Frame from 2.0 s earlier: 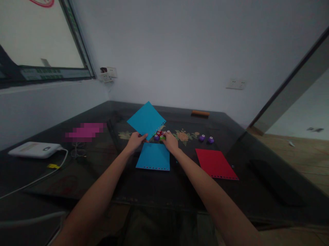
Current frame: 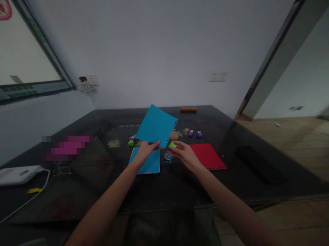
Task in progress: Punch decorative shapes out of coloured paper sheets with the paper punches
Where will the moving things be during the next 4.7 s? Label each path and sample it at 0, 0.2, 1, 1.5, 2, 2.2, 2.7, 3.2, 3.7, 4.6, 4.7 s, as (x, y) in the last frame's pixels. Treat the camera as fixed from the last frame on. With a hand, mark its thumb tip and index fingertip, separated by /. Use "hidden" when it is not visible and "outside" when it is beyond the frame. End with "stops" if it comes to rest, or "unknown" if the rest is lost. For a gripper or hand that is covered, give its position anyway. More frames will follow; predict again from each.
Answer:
blue paper sheet: (157, 126) (158, 129) (156, 129) (160, 130) stops
left hand: (161, 142)/(160, 140) (163, 145)/(162, 143) (163, 146)/(162, 146) (163, 148)/(162, 148) stops
right hand: (172, 148)/(172, 143) (174, 146)/(173, 143) (171, 148)/(171, 144) (169, 152)/(171, 146) (168, 153)/(170, 149) stops

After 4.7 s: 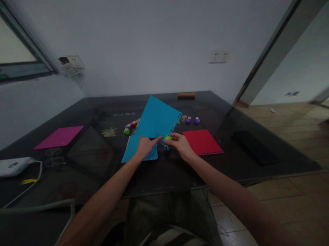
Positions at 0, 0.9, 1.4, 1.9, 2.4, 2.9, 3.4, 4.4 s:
green paper punch: (168, 138) (168, 138) (169, 138) (169, 137) (169, 136) (168, 135) (172, 133) (169, 136)
right hand: (164, 141)/(167, 137) (165, 141)/(167, 137) (165, 141)/(167, 137) (166, 140)/(168, 136) (166, 139)/(168, 134) (169, 133)/(167, 134) (174, 128)/(170, 133) (169, 133)/(168, 135)

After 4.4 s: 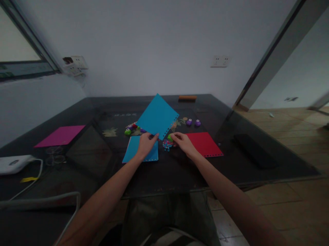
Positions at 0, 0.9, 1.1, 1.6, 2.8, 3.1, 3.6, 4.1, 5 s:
blue paper sheet: (157, 117) (159, 118) (159, 119) (162, 121) (172, 127) (175, 129) (176, 128) (191, 122) (204, 139)
green paper punch: (170, 137) (195, 110) (195, 110) (193, 120) stops
left hand: (159, 134)/(158, 140) (159, 134)/(158, 141) (160, 135)/(158, 142) (161, 136)/(160, 142) (165, 140)/(163, 144) (164, 138)/(160, 144) (163, 136)/(162, 137) (176, 131)/(172, 117) (187, 142)/(191, 138)
right hand: (170, 135)/(169, 136) (194, 110)/(194, 110) (195, 111)/(195, 111) (194, 120)/(194, 119) (185, 124)/(184, 125) (186, 129)/(186, 130) (188, 128)/(188, 127) (203, 123)/(202, 123) (212, 137)/(214, 136)

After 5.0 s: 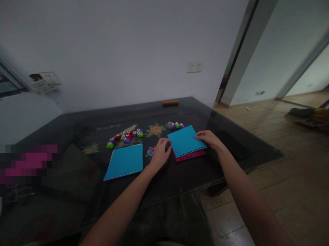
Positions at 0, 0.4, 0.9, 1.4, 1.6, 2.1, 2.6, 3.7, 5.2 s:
left hand: (170, 147)/(173, 142) (175, 151)/(177, 146) (175, 154)/(177, 147) stops
right hand: (194, 138)/(195, 136) (194, 139)/(195, 138) (194, 140)/(195, 138) (194, 140)/(195, 138) (194, 140)/(195, 138) (195, 138)/(196, 138) (196, 138)/(197, 138) (154, 131)/(156, 134) (138, 149)/(141, 146)

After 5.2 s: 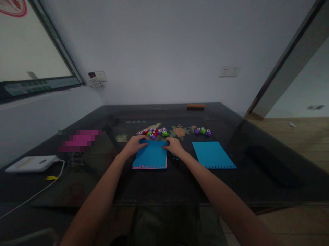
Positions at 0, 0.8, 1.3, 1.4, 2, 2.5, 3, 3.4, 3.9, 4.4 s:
blue paper sheet: (152, 154) (157, 136) (177, 126) (183, 125) (182, 131) (184, 132) stops
left hand: (147, 144)/(148, 141) (149, 136)/(149, 134) (165, 134)/(164, 138) (170, 133)/(168, 139) (169, 136)/(167, 143) (171, 138)/(170, 144) (170, 138)/(168, 144) (167, 136)/(165, 144) (167, 136)/(166, 144) (162, 133)/(164, 137)
right hand: (163, 147)/(165, 145) (165, 138)/(165, 138) (182, 134)/(180, 132) (187, 135)/(184, 131) (188, 141)/(186, 139) (188, 141)/(186, 134) stops

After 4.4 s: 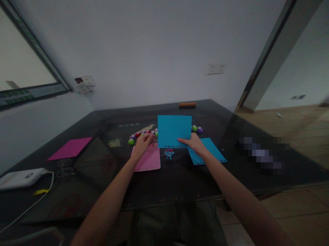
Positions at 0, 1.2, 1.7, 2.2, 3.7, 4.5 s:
blue paper sheet: (174, 131) (175, 131) (175, 132) (176, 130) (179, 126) (177, 128)
green paper punch: (131, 142) (131, 141) (128, 138) (153, 139) (163, 142) (162, 141)
left hand: (153, 134)/(156, 138) (132, 143)/(131, 139) (133, 138)/(127, 137) (157, 141)/(158, 140) (165, 145)/(166, 141) (164, 143)/(165, 141)

